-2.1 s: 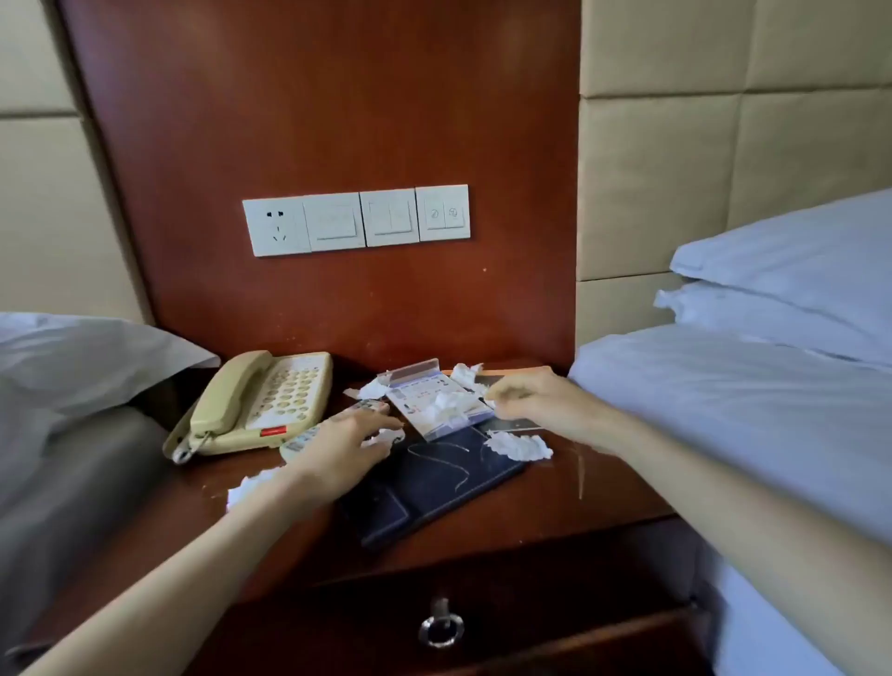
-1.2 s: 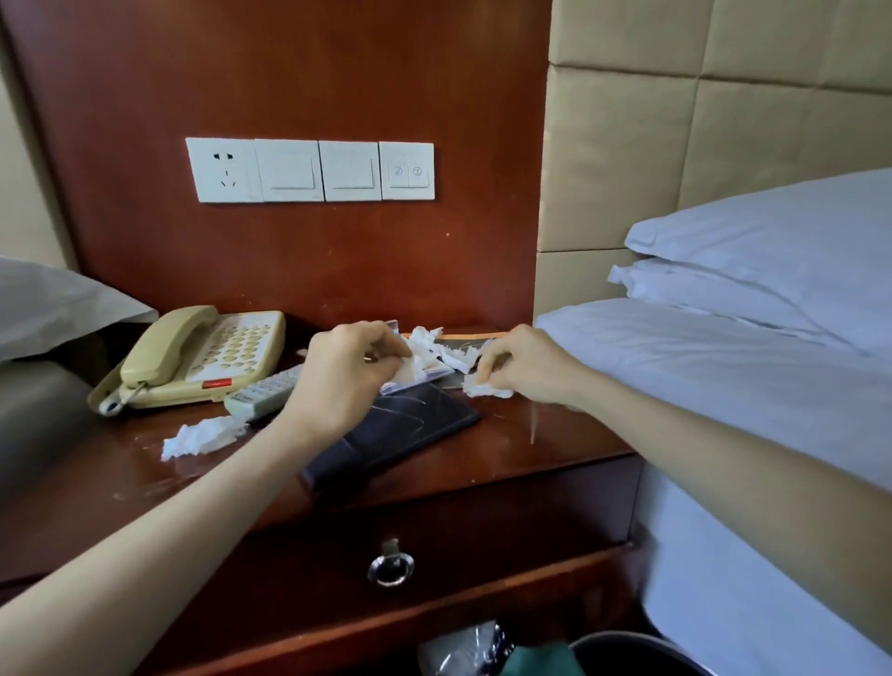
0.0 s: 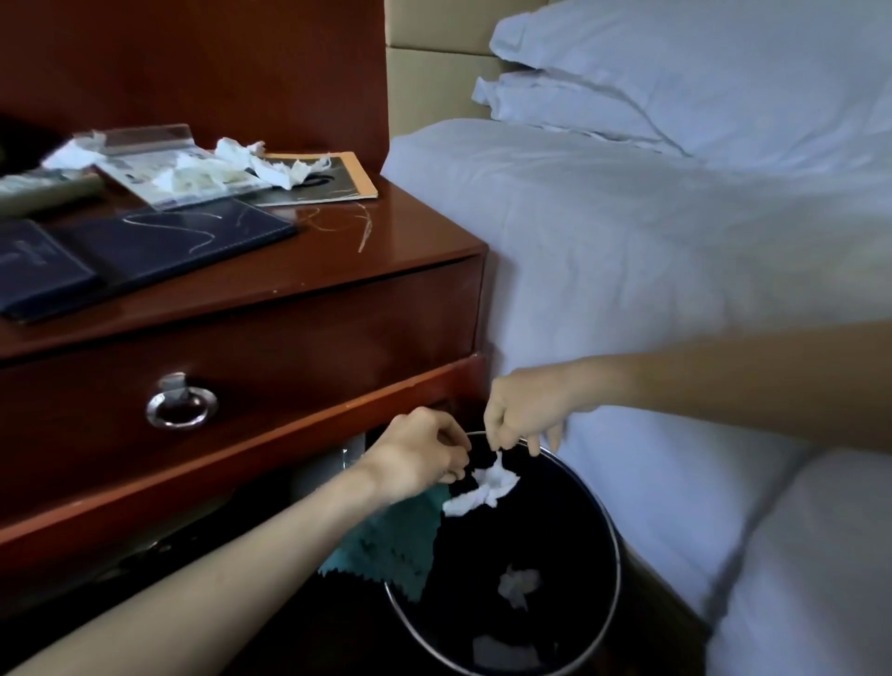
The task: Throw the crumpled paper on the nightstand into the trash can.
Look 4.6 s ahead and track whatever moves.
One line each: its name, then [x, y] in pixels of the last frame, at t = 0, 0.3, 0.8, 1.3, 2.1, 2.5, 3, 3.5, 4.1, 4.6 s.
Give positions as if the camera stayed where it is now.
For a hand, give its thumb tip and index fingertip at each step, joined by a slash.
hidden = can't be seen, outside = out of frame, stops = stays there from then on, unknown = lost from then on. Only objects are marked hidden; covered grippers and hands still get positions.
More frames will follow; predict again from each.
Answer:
crumpled white tissue: [489, 485] [460, 568] stops
long crumpled white tissue: outside outside outside outside outside outside [251, 129] [443, 310] [487, 490] hidden
twisted white tissue: [290, 171] [290, 171] [290, 171] [290, 171] [264, 140] [245, 117] [331, 117] [478, 271] [496, 444] [505, 569]
left hand: [461, 458]/[470, 456] [445, 418]/[461, 423] [356, 216]/[377, 222] outside outside outside [250, 142]/[237, 143] [426, 314]/[441, 318] [480, 469]/[476, 450] [422, 348]/[434, 341]
right hand: [503, 440]/[498, 451] [491, 400]/[492, 413] [445, 208]/[451, 227] [231, 154]/[225, 130] [287, 173]/[275, 183] [258, 101]/[236, 94] [345, 105]/[327, 103] [470, 255]/[465, 251] [496, 408]/[487, 412] [477, 343]/[473, 349]

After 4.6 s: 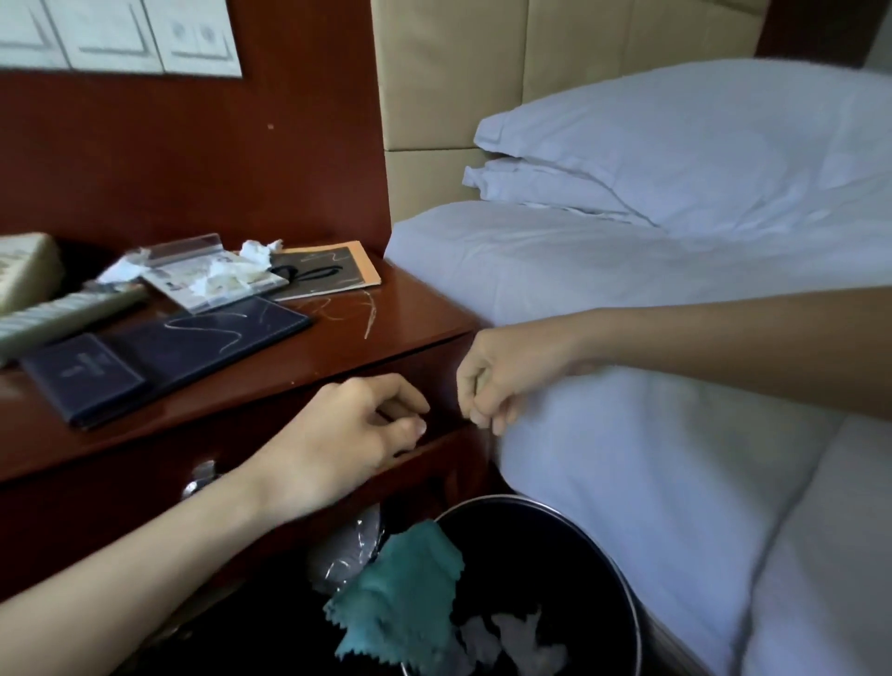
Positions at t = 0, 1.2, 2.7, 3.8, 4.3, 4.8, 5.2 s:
crumpled white tissue scrap: [123, 269] [130, 265] [130, 237] [446, 452] [516, 612] hidden hidden
crumpled white tissue wad: [226, 277] [223, 272] [257, 238] [485, 401] [520, 506] hidden hidden
left hand: [423, 423]/[432, 416] [98, 256]/[114, 241] [100, 228]/[108, 234] [447, 438]/[445, 443] [489, 558]/[494, 554] [400, 380]/[423, 387] [236, 277]/[255, 278]
right hand: [474, 413]/[472, 418] [210, 281]/[203, 265] [284, 226]/[239, 221] [475, 394]/[463, 391] [520, 482]/[491, 486] [468, 373]/[461, 377] [327, 252]/[323, 250]

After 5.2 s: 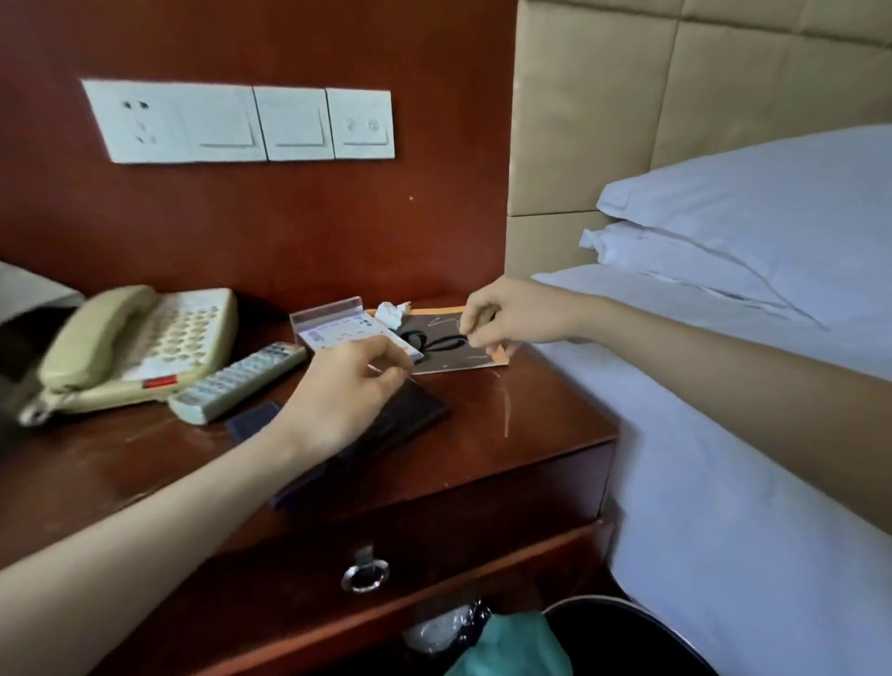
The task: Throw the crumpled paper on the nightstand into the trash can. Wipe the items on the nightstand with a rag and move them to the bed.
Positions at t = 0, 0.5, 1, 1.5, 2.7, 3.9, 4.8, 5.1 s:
small white tissue wad: [392, 314] [392, 314] [384, 314] [401, 324] [582, 465] hidden hidden hidden
green cleaning rag: [513, 648] [513, 648] [513, 648] [513, 648] [513, 648] outside [459, 380] [442, 359]
dark blue leather folder: [376, 425] [376, 425] [376, 425] [376, 425] [376, 425] [376, 425] [376, 425] [337, 431]
left hand: [398, 370]/[414, 374] [311, 330]/[317, 325] [306, 320]/[312, 313] [308, 332]/[316, 323] [514, 446]/[533, 429] outside/[535, 654] [332, 440]/[287, 392] [325, 460]/[272, 393]
right hand: [471, 342]/[465, 338] [393, 300]/[373, 289] [397, 317]/[395, 328] [425, 322]/[410, 325] [565, 421]/[556, 428] outside/[540, 614] [455, 347]/[449, 353] [443, 333]/[445, 334]

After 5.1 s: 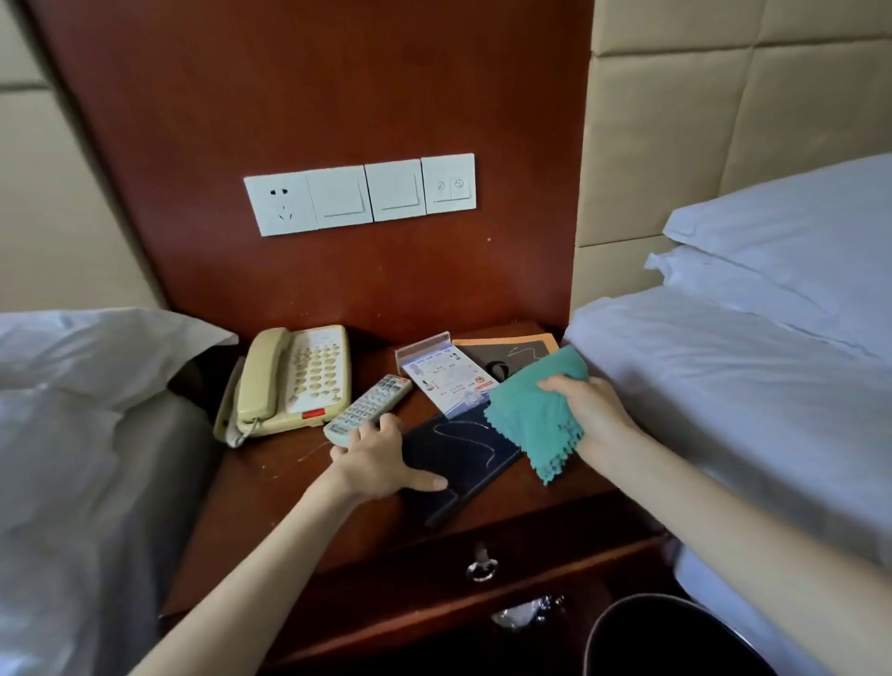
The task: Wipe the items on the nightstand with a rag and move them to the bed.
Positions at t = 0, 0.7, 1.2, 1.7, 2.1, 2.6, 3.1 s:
green cleaning rag: [538, 410] [521, 387] [414, 382] [328, 388] [332, 381] [322, 367] [305, 389]
dark blue leather folder: [453, 460] [435, 475] [393, 476] [291, 483] [276, 449] [267, 436] [251, 407]
left hand: [448, 483]/[396, 425] [404, 464]/[402, 474] [362, 445]/[371, 439] [270, 450]/[279, 443] [250, 442]/[259, 439] [249, 437]/[247, 439] [225, 424]/[232, 424]
right hand: [534, 385]/[534, 382] [519, 361]/[527, 353] [417, 399]/[406, 392] [312, 436]/[289, 389] [329, 422]/[307, 374] [329, 391]/[320, 343] [307, 421]/[300, 375]

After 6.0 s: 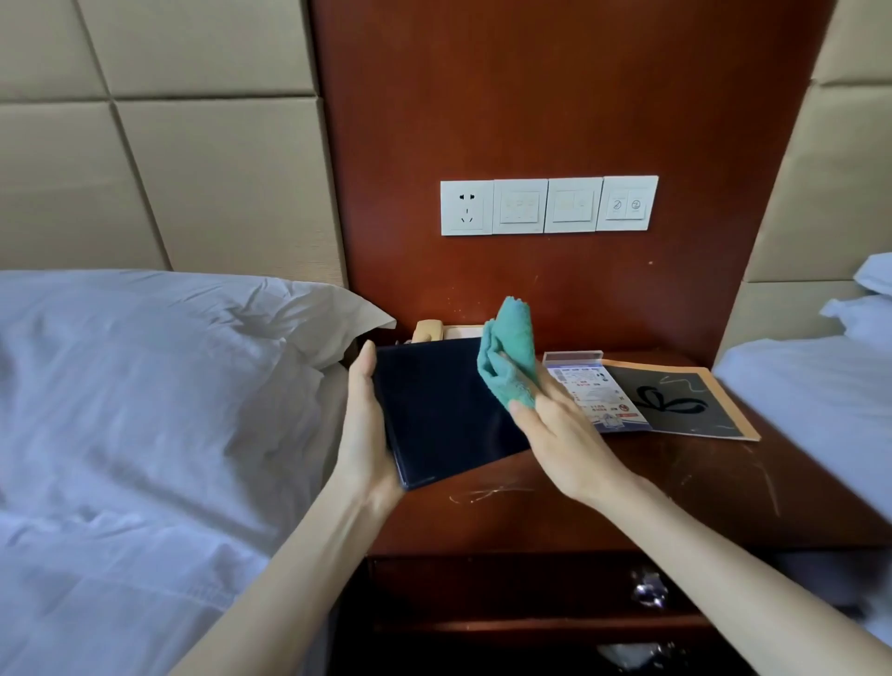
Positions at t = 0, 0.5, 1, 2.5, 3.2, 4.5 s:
green cleaning rag: [509, 353] [393, 386] [478, 380] [465, 414] [554, 398] [775, 399]
dark blue leather folder: [450, 408] [438, 409] [427, 409] [57, 529] [72, 545] [72, 545]
right hand: [510, 396]/[501, 344] [407, 432]/[381, 373] [492, 422]/[473, 363] [473, 404]/[464, 376] [538, 405]/[548, 364] [787, 384]/[771, 385]

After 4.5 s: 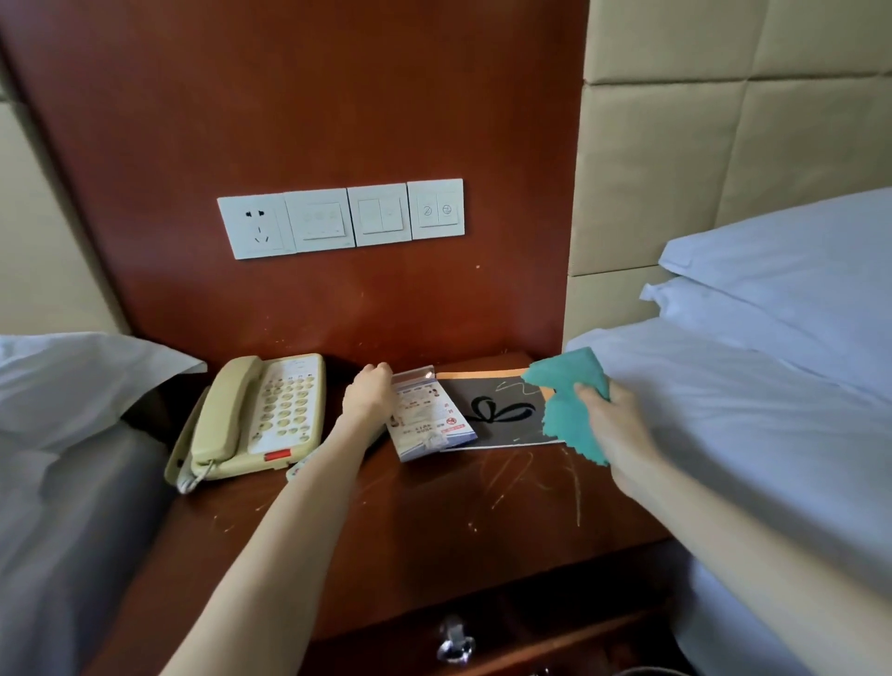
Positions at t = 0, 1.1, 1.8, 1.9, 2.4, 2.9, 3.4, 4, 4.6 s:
green cleaning rag: [571, 400] [264, 444] [141, 523] [119, 543] [146, 507] [105, 546] [289, 385] [143, 460] [211, 412]
acrylic sign stand with printed card: [425, 414] [262, 502] [173, 576] [175, 541] [94, 552] [83, 502] [184, 494] [191, 482] [132, 486]
left hand: [379, 389]/[386, 377] [176, 439]/[174, 444] [56, 484]/[61, 488] [48, 487]/[52, 487] [5, 475]/[2, 484] [35, 477]/[21, 482] [62, 485]/[107, 452] [34, 474]/[120, 496] [8, 466]/[98, 470]
right hand: [580, 383]/[567, 386] [267, 466]/[260, 420] [100, 609]/[85, 526] [72, 642]/[53, 554] [138, 550]/[125, 470] [190, 547]/[100, 522] [253, 408]/[269, 402] [110, 558]/[76, 494] [210, 480]/[178, 419]

